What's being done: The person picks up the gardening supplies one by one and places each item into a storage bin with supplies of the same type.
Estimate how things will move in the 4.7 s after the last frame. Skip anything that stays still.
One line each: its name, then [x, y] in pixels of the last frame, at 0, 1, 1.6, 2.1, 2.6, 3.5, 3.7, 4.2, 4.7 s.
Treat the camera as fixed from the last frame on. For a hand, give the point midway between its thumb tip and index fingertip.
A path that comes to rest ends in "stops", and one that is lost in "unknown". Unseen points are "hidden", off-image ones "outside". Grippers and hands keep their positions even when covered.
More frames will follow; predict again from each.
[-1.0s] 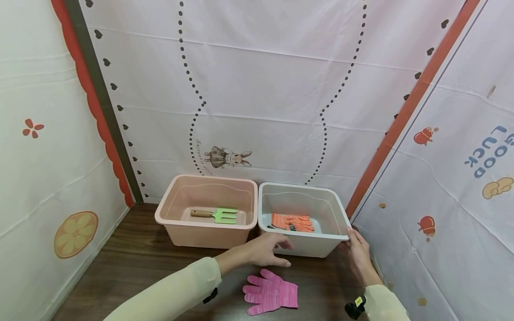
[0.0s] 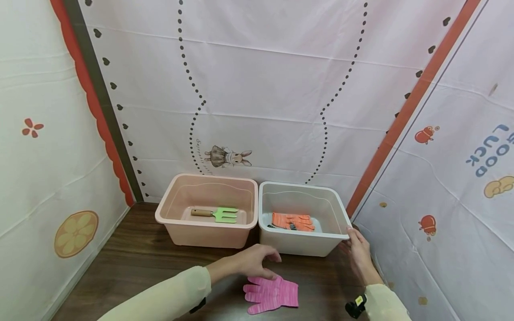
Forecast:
left hand: [275, 272] [273, 287] [274, 290] [275, 293] [273, 295] [271, 294] stops

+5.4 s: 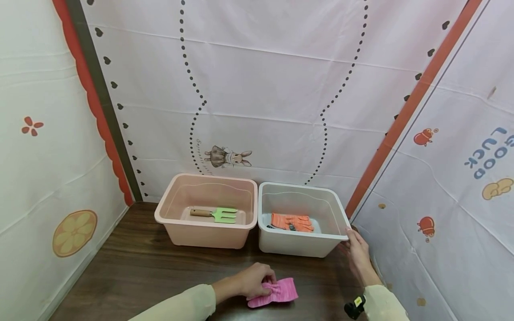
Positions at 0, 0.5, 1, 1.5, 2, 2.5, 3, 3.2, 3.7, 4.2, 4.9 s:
pink knit glove: [275, 291] [277, 290] [278, 288] [279, 286] [280, 280] [279, 274] [282, 269] [284, 268] [286, 263] [290, 254] [292, 233]
left hand: [270, 293] [271, 291] [272, 288] [273, 286] [275, 280] [273, 274] [275, 270] [277, 268] [279, 263] [282, 255] [285, 235]

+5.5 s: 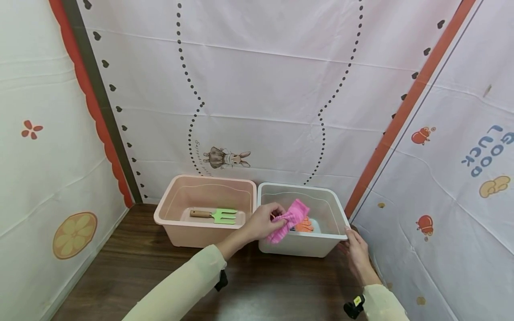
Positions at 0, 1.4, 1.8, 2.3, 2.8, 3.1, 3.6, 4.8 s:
pink knit glove: [289, 218] [290, 204] [292, 207] [297, 211] [300, 214] stops
left hand: [283, 221] [286, 205] [287, 208] [291, 214] [292, 218] stops

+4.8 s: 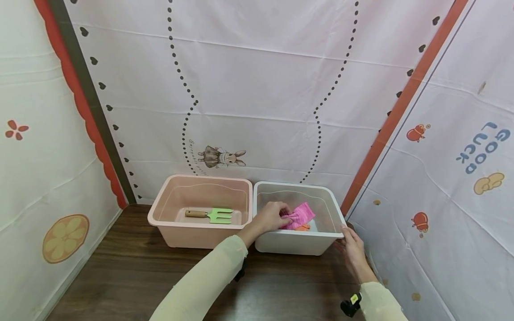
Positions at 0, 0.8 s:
pink knit glove: [298, 217] [287, 221]

